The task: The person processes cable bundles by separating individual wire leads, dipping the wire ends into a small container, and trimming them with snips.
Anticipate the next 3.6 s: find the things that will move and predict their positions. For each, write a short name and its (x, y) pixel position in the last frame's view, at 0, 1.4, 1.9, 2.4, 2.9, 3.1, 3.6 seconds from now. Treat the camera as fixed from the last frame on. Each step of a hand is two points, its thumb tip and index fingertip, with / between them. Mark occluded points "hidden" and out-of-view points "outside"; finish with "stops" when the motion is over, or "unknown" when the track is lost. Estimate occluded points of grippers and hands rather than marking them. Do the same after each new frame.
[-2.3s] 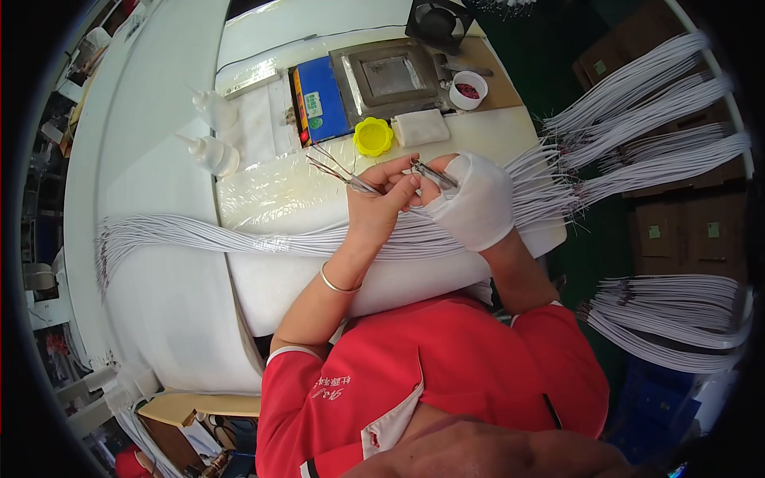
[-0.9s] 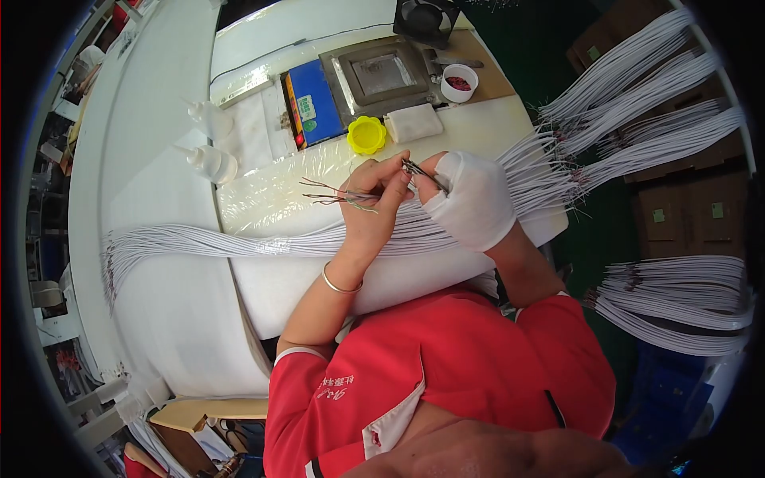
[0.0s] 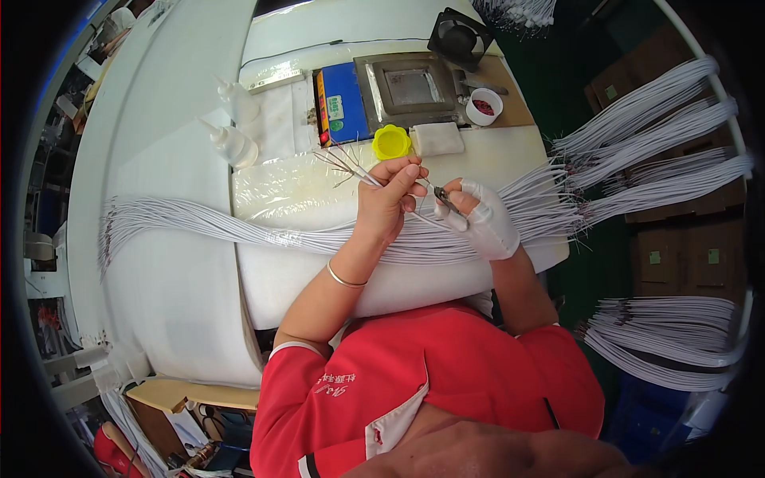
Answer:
small metal clippers: (448, 202) (450, 196) (455, 192) (449, 171) (439, 174) stops
right hand: (452, 197)/(443, 205) (460, 187)/(445, 192) (464, 185)/(450, 193) (444, 183)/(449, 171) stops

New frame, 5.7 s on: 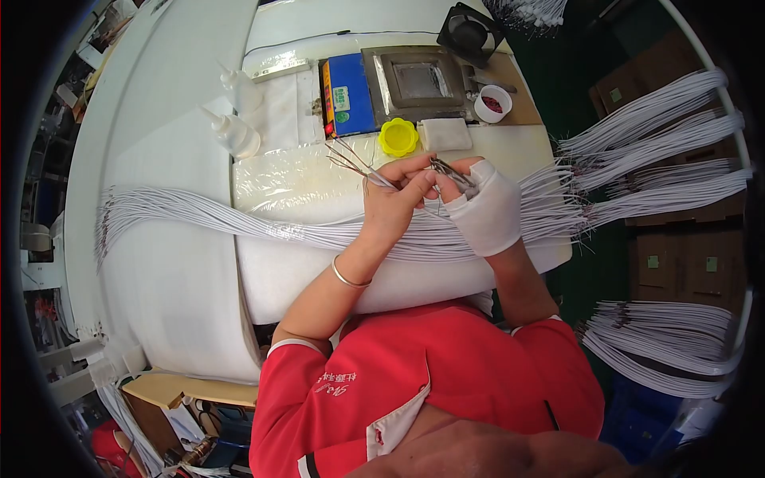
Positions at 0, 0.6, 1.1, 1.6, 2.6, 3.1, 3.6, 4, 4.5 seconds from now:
small metal clippers: (453, 174) (454, 173) (452, 172) (453, 174) (454, 172) (453, 169) (456, 178) (465, 176) (439, 211)
left hand: (430, 174)/(430, 158) (431, 175)/(431, 159) (430, 173)/(430, 159) (430, 172)/(429, 158) (432, 174)/(430, 158) (427, 172)/(426, 155) (423, 167)/(420, 148) (427, 169)/(416, 136) (425, 171)/(389, 125)
right hand: (444, 178)/(456, 170) (447, 176)/(456, 169) (446, 176)/(454, 170) (446, 179)/(456, 169) (446, 176)/(455, 168) (450, 176)/(456, 168) (454, 189)/(459, 176) (454, 186)/(466, 171) (435, 220)/(442, 207)

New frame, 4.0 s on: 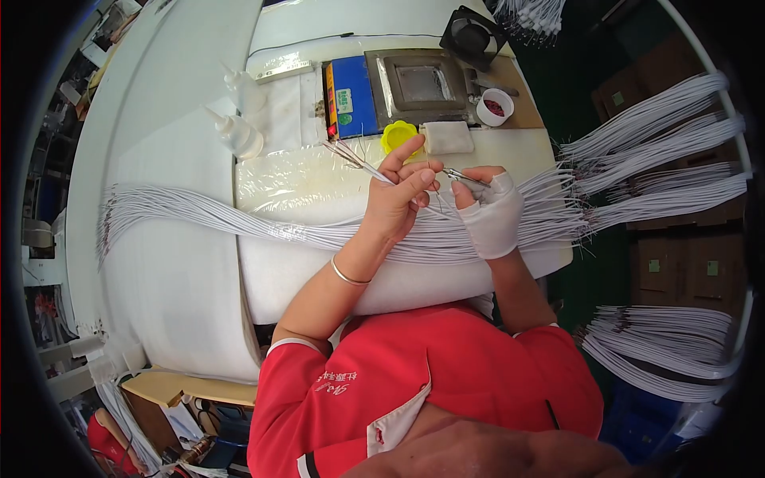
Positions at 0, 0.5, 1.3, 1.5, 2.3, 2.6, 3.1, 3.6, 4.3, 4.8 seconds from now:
small metal clippers: (466, 179) (443, 213) (459, 204) (453, 202) (458, 173) (502, 149) hidden hidden (494, 165) (494, 165)
small bunch of white cables: (380, 177) (370, 178) (372, 178) (372, 176) (371, 174) (369, 175) (367, 170) (368, 178) (365, 162) (368, 166)
single white cable: (443, 202) (437, 197) (450, 193) (445, 192) (442, 194) (449, 191) (440, 198) (458, 152) (460, 126) (465, 130)
left hand: (429, 172)/(417, 139) (426, 173)/(391, 128) (420, 173)/(423, 166) (419, 173)/(424, 166) (419, 167)/(420, 158) (413, 162)/(412, 153) (404, 155)/(403, 149) (415, 166)/(410, 163) (403, 154)/(395, 143) (409, 159)/(402, 151)
right hand: (455, 189)/(467, 174) (436, 223)/(443, 210) (462, 200)/(458, 198) (462, 194)/(455, 199) (455, 193)/(458, 171) (494, 166)/(498, 149) (438, 185)/(430, 174) (433, 144)/(436, 140) (433, 125)/(430, 125) (433, 128)/(431, 129)

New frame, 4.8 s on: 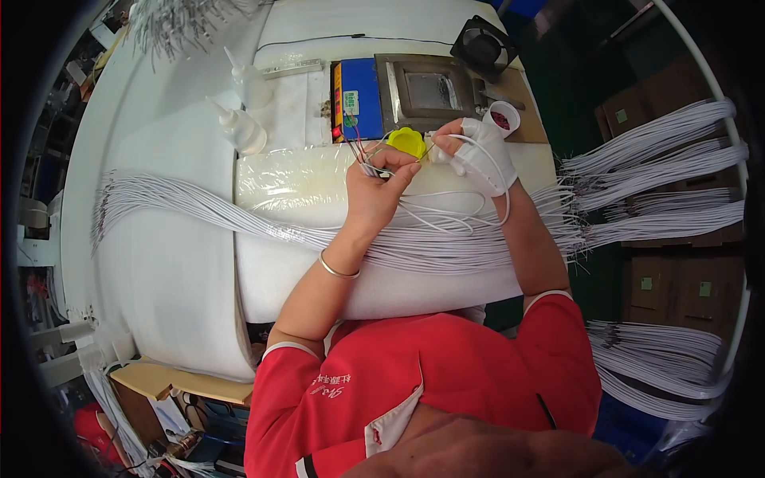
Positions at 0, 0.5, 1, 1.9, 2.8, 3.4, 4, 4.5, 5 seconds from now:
small bunch of white cables: (373, 172) (345, 163) (346, 161) (340, 158) (354, 162) (360, 211) (357, 220) (367, 213) (367, 215)
single white cable: (472, 142) (452, 137) (466, 108) (477, 83) (501, 92) (450, 178) (409, 250) (410, 241) (404, 243)
left hand: (415, 168)/(408, 159) (377, 144)/(379, 136) (377, 143)/(379, 137) (373, 141)/(379, 135) (387, 149)/(396, 145) (388, 213)/(400, 232) (399, 220)/(400, 226) (404, 201)/(407, 203) (403, 201)/(408, 202)
right hand: (441, 138)/(438, 139) (426, 136)/(425, 136) (437, 102)/(436, 99) (443, 76)/(443, 78) (481, 69)/(485, 65) (505, 154)/(511, 148) (438, 214)/(449, 202) (417, 261)/(423, 255) (411, 265)/(415, 261)

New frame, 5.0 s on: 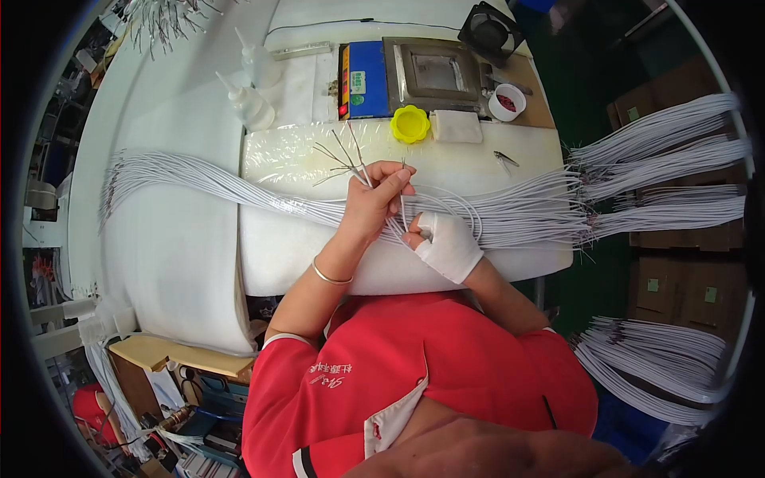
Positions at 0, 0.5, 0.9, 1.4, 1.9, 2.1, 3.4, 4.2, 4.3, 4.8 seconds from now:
small bunch of white cables: (368, 185) (378, 190) (372, 191) (364, 180) (346, 197) (351, 193) (439, 166) (467, 139) (488, 111) (506, 75)
single white cable: (404, 215) (406, 220) (400, 221) hidden hidden hidden (465, 206) (483, 196) (500, 172) (517, 130)
black scissors: hidden hidden hidden hidden hidden hidden (500, 210) (515, 185) (534, 162) (537, 112)
left hand: (404, 172)/(409, 174) (414, 188)/(417, 193) (410, 189)/(411, 194) (394, 188)/(398, 192) (369, 202)/(372, 206) (383, 193)/(385, 197) (473, 174)/(474, 180) (500, 151)/(497, 157) (520, 127)/(517, 133) (525, 92)/(523, 97)
right hand: (412, 238)/(416, 235) (425, 182)/(427, 181) (426, 183)/(425, 186) (405, 181)/(408, 174) (212, 397)/(206, 395) (220, 387)/(203, 378) (496, 217)/(492, 215) (508, 191)/(513, 189) (529, 159)/(533, 162) (532, 113)/(534, 123)

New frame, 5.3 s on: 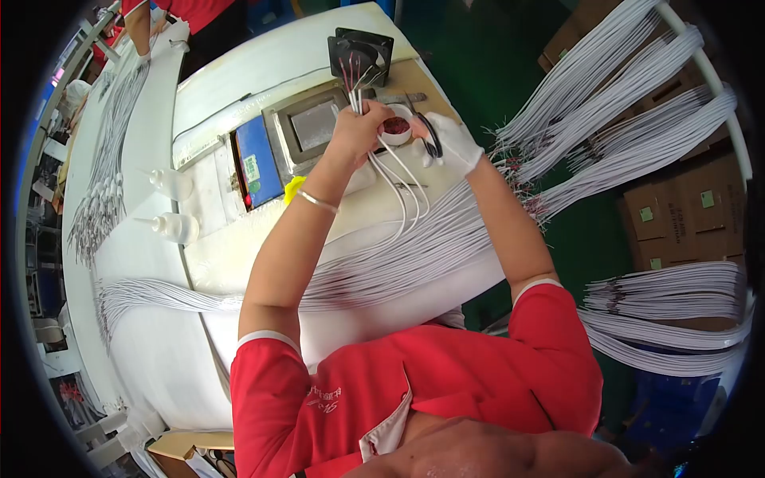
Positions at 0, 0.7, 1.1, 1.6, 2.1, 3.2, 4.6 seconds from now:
small bunch of white cables: (357, 108) (285, 227) (303, 240) (309, 235) (307, 233) (304, 241) (299, 234)
single white cable: (398, 161) (359, 240) (346, 266) (348, 267) (345, 261) (356, 238) (350, 249)
black scissors: (427, 130) (399, 243) (408, 211) (404, 163) (373, 197) (365, 196) (379, 249)
left hand: (389, 112)/(388, 116) (333, 219)/(340, 215) (345, 241)/(349, 235) (348, 238)/(353, 235) (348, 236)/(351, 232) (346, 238)/(349, 242) (333, 224)/(338, 214)
right hand: (409, 128)/(418, 138) (369, 266)/(389, 247) (378, 224)/(394, 216) (370, 181)/(391, 165) (350, 217)/(365, 201) (348, 218)/(359, 195) (356, 265)/(373, 249)

